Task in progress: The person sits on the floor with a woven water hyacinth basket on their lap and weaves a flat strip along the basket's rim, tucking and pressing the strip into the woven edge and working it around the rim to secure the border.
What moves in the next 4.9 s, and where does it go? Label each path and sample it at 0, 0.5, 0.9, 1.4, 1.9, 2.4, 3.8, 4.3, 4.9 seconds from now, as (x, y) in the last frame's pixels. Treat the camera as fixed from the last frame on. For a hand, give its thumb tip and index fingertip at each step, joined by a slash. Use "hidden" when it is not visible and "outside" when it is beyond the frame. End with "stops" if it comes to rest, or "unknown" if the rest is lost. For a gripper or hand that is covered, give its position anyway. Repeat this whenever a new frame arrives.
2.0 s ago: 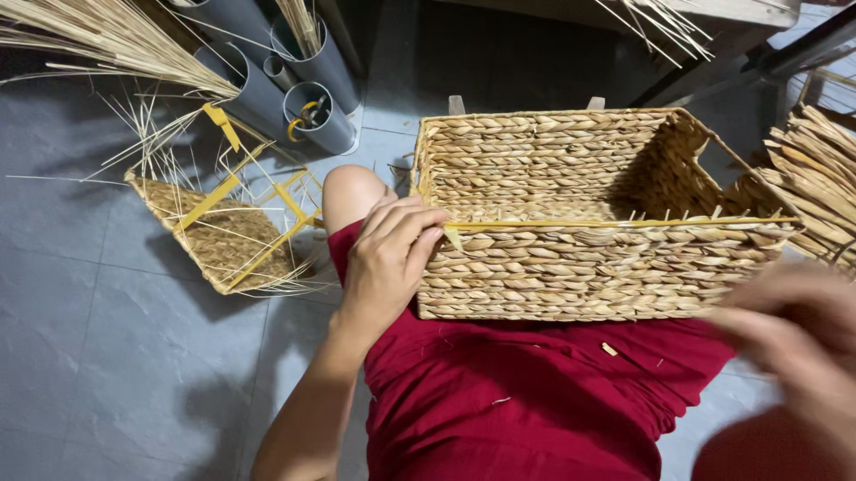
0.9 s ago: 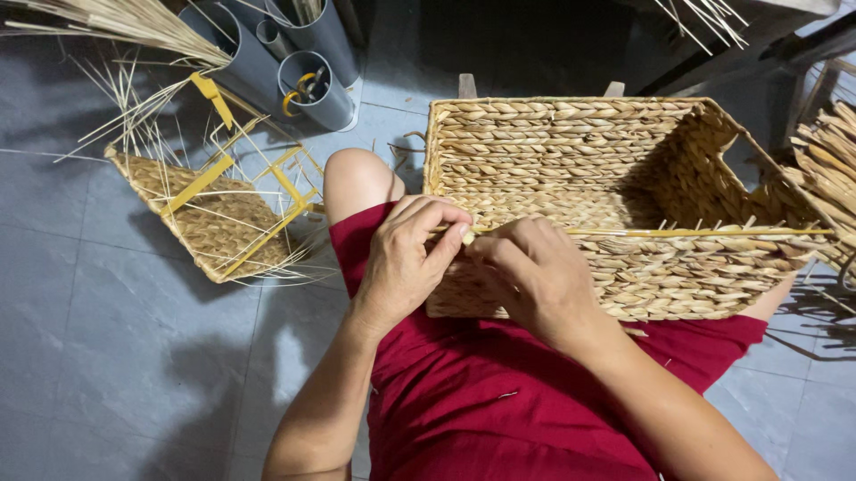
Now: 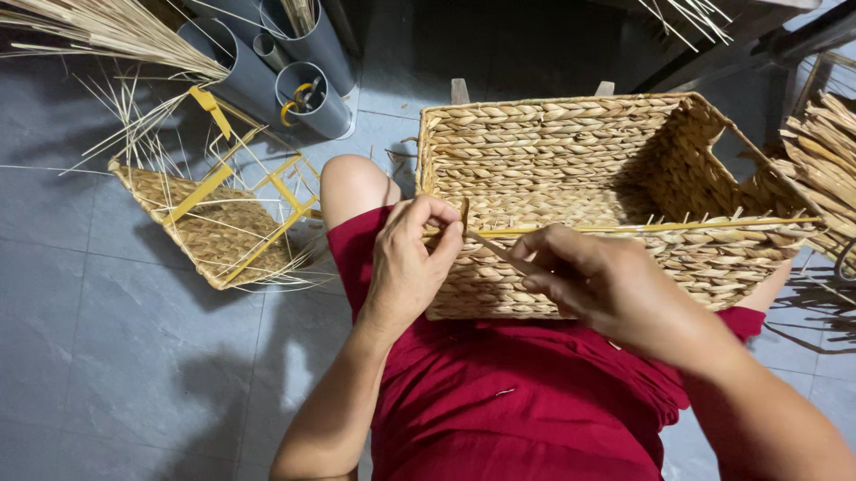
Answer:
flat dried water hyacinth strip: (515, 262) (441, 87) (406, 79) (448, 78) (474, 66) (477, 51) (456, 100) (439, 106) (440, 158)
left hand: (456, 225)/(448, 217) (457, 232)/(449, 227) (456, 230)/(450, 235) (452, 229)/(450, 230) (453, 225)/(444, 225) (453, 225)/(444, 224) (459, 245)/(443, 225) (452, 230)/(441, 228) (452, 224)/(445, 225)
right hand: (534, 284)/(522, 257) (437, 103)/(420, 105) (367, 39)/outside (436, 43)/(434, 30) (456, 131)/(454, 147) (464, 143)/(460, 148) (454, 200)/(453, 185) (447, 208)/(436, 186) (487, 179)/(491, 159)

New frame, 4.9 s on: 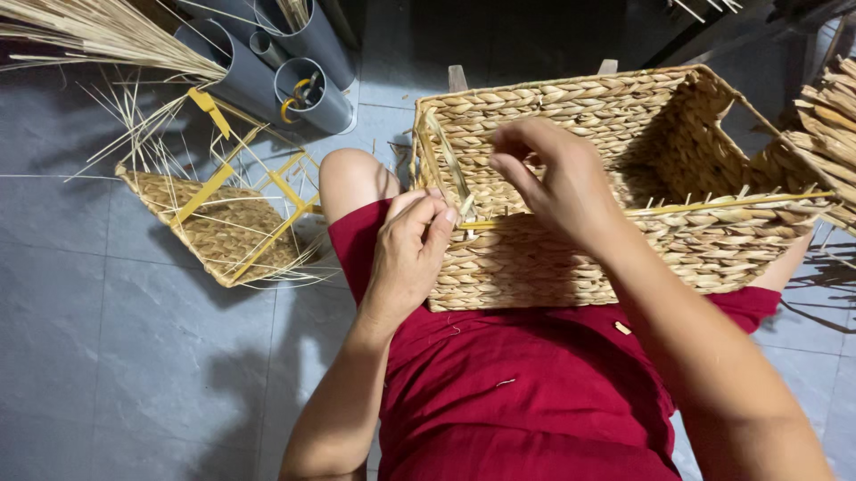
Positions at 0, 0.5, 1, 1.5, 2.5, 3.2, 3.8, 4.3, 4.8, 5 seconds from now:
flat dried water hyacinth strip: (439, 147) (441, 176) (520, 365) (562, 354) (469, 71) (482, 99) (486, 110) (469, 127) (469, 147) (466, 163)
left hand: (453, 213)/(447, 215) (450, 207)/(444, 209) (454, 208)/(447, 207) (452, 227)/(453, 211) (466, 215)/(456, 214) (469, 226)/(451, 219) (467, 232)/(448, 210) (461, 235)/(449, 207) (462, 210)/(456, 209) (456, 212)/(447, 208)
right hand: (486, 167)/(490, 146) (482, 239)/(472, 227) outside (519, 328)/(511, 311) outside (465, 119)/(459, 127) (477, 84)/(471, 104) (450, 129)/(448, 147) (488, 240)/(488, 227) (482, 252)/(481, 250)

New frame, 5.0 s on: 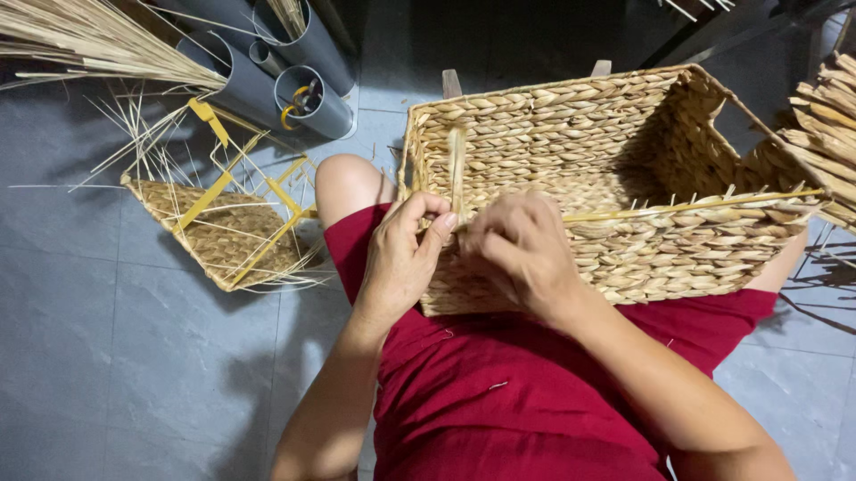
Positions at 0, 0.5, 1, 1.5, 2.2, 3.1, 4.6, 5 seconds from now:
flat dried water hyacinth strip: (457, 167) (522, 358) (630, 337) (482, 90) (503, 96) (484, 121) (469, 138) (460, 138)
left hand: (450, 215)/(441, 212) (458, 211)/(446, 211) (452, 227)/(462, 218) (469, 216)/(458, 220) (470, 214)/(468, 210) (463, 235)/(446, 213) (459, 238)/(444, 215) (465, 230)/(453, 215)
right hand: (474, 255)/(472, 253) (506, 308)/(476, 282) (573, 321)/(559, 316) (484, 44)/(478, 16) (508, 51)/(500, 88) (473, 96)/(471, 114) (446, 163)/(448, 177) (446, 197)/(456, 202)

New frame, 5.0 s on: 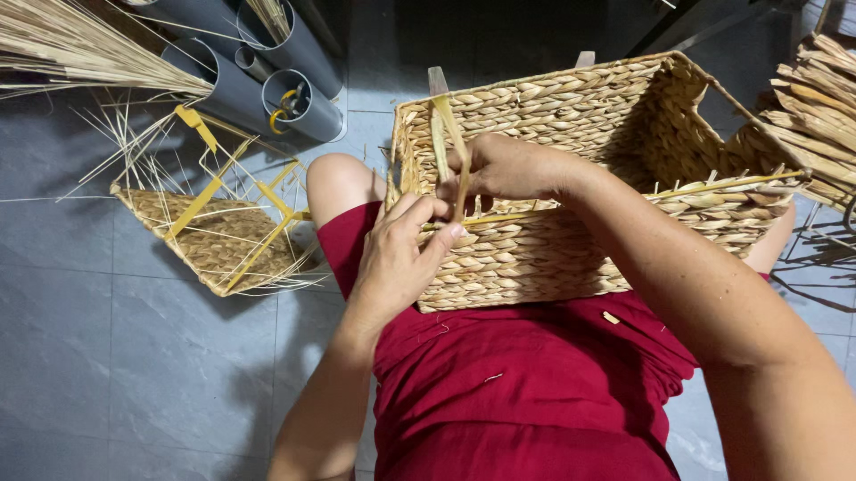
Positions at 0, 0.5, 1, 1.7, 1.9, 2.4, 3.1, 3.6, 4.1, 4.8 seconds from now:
flat dried water hyacinth strip: (448, 134) (439, 145) (559, 347) (603, 337) (645, 123) (467, 84) (473, 128) (464, 142) (456, 155) (449, 162)
left hand: (457, 225)/(444, 210) (454, 210)/(446, 211) (456, 208)/(444, 208) (443, 228)/(465, 214) (464, 236)/(466, 210) (461, 209)/(468, 210) (474, 226)/(459, 218) (468, 228)/(453, 217) (465, 229)/(449, 216) (454, 211)/(446, 213)
right hand: (437, 193)/(448, 198) (474, 239)/(472, 224) (563, 319)/(540, 286) (558, 326)/(544, 334) (535, 202)/(525, 210) (467, 32)/(442, 16) (477, 100)/(475, 130) (468, 110)/(470, 145) (456, 128)/(461, 156) (494, 231)/(485, 218)

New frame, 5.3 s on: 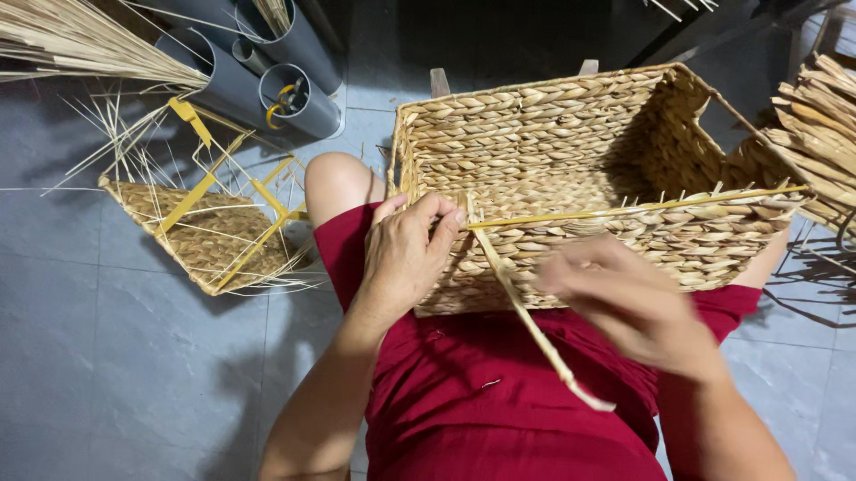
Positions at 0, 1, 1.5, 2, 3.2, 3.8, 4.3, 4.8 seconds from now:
flat dried water hyacinth strip: (528, 323) (476, 256) (461, 97) (481, 134) (453, 169) (459, 173) (552, 316) (625, 297)
left hand: (460, 213)/(450, 213) (457, 229)/(465, 221) (469, 228)/(454, 224) (466, 226)/(453, 220) (461, 239)/(441, 213) (462, 215)/(449, 217) (464, 215)/(449, 216) (462, 236)/(465, 222)
right hand: (563, 306)/(539, 296) (513, 277)/(486, 275) (464, 53)/(447, 39) (492, 96)/(488, 125) (451, 146)/(459, 175) (479, 238)/(479, 224) (582, 323)/(563, 299) (586, 290)/(559, 284)

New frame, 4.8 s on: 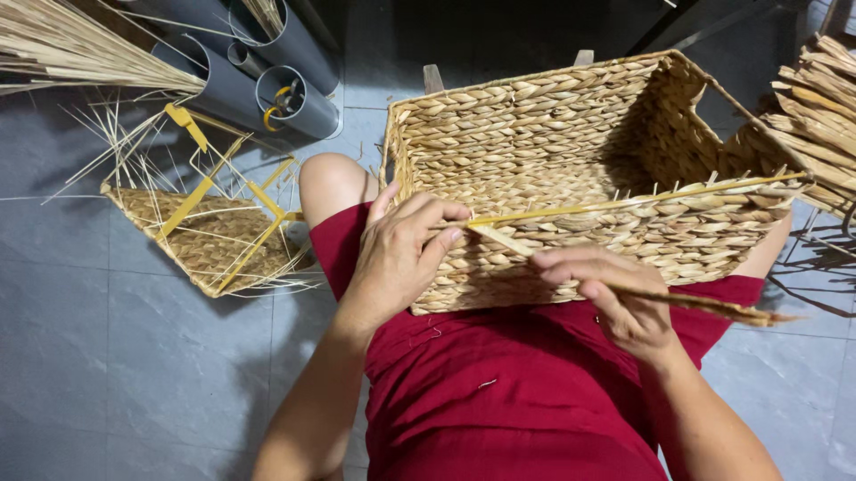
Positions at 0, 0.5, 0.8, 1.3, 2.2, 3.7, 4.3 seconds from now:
flat dried water hyacinth strip: (622, 290) (448, 165) (438, 90) (481, 139) (471, 155) (455, 160) (535, 300)
left hand: (457, 232)/(460, 218) (467, 216)/(461, 208) (462, 207)/(449, 218) (479, 218)/(467, 210) (475, 226)/(468, 213) (452, 206)/(438, 219) (461, 201)/(452, 206)
right hand: (582, 284)/(555, 278) (450, 184)/(442, 173) (423, 52)/(398, 34) (485, 105)/(482, 128) (479, 129)/(483, 155) (504, 226)/(493, 216) (533, 271)/(498, 252)

